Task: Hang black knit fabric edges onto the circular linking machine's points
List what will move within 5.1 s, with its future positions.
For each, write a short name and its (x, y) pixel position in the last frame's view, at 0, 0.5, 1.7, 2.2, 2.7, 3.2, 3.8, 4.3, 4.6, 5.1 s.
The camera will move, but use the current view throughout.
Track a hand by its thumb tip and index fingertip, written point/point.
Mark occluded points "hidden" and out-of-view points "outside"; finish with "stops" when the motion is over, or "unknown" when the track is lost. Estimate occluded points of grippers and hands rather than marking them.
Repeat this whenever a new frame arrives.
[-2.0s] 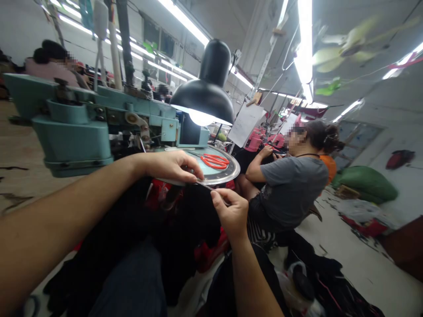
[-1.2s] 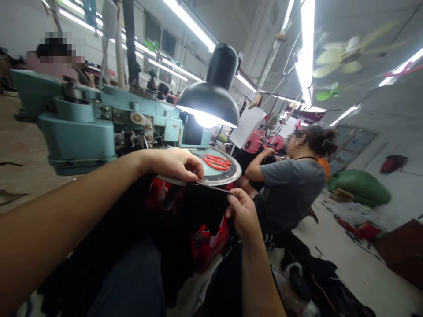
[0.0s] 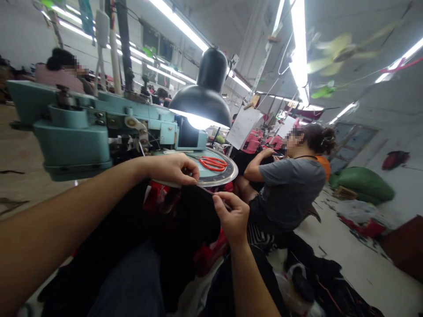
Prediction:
left hand: (195, 185)/(192, 185) (194, 184)/(192, 185) (202, 183)/(198, 185) (200, 184)/(200, 186) (195, 183)/(198, 185) (193, 183)/(196, 186) (198, 183)/(200, 185) stops

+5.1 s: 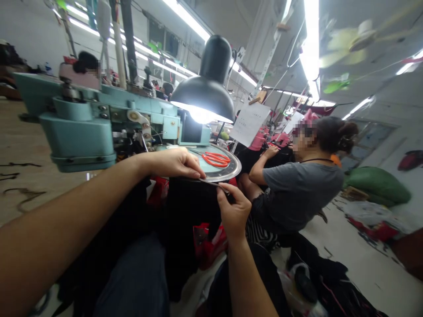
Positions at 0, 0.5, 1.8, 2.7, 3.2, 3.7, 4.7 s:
black knit fabric panel: (188, 218) (187, 217) (185, 218) (185, 216) (183, 215) stops
left hand: (201, 180)/(204, 180) (199, 177)/(199, 179) (193, 179)/(191, 178) (199, 178)/(195, 177) (199, 178)/(197, 178) (203, 179)/(200, 178) (206, 178)/(202, 177)
right hand: (219, 189)/(217, 185) (219, 185)/(217, 183) (214, 188)/(212, 186) (217, 183)/(214, 184) (215, 184)/(212, 186) (211, 185)/(209, 184) (215, 182)/(212, 185)

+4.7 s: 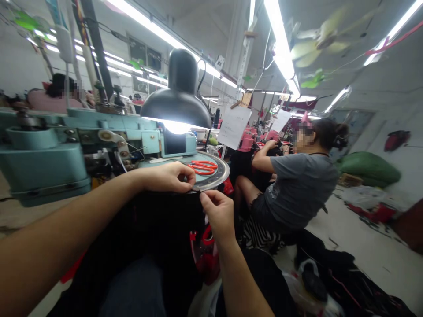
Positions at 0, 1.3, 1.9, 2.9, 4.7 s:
black knit fabric panel: (169, 231) (169, 236) (170, 234) (169, 233) (148, 226)

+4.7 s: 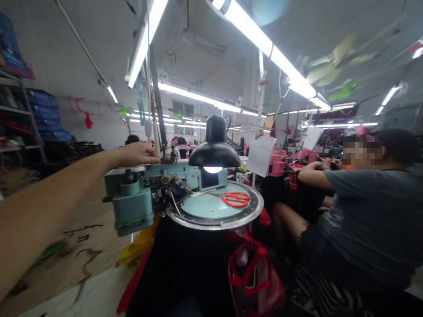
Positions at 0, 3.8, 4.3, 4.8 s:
black knit piece with pink edging: (152, 277) (154, 284) outside outside

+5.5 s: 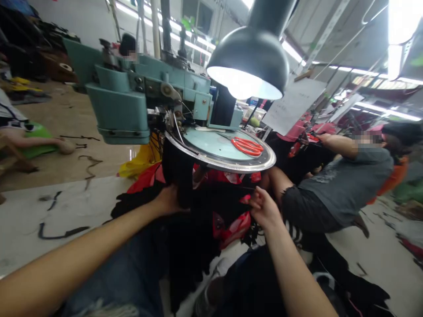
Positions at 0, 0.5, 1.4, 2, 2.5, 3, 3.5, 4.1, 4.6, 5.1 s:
black knit piece with pink edging: (208, 211) (240, 233) (260, 255) (234, 285) (221, 269) (263, 274) (265, 279) (265, 278) (244, 252) (257, 274)
right hand: (251, 187)/(256, 198) (304, 211)/(301, 222) (355, 234)/(325, 212) (258, 245)/(257, 263) (264, 247)/(248, 251) (368, 271)/(337, 240) (372, 275)/(354, 251) (361, 261)/(345, 242) (334, 254)/(329, 240) (308, 241)/(308, 237)

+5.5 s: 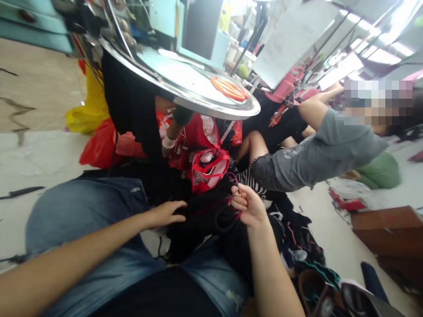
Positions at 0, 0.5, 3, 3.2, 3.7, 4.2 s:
black knit piece with pink edging: (208, 216) (214, 214) (234, 244) (234, 242) (239, 243) (189, 220)
left hand: (186, 212)/(186, 206) (195, 203)/(195, 202) (198, 212)/(194, 223) (193, 186)/(201, 199) (203, 231)/(204, 248) (193, 244)/(204, 233)
right hand: (240, 184)/(237, 192) (268, 199)/(258, 195) (331, 266)/(304, 241) (331, 269)/(305, 246) (327, 265)/(302, 243) (202, 238)/(201, 241)

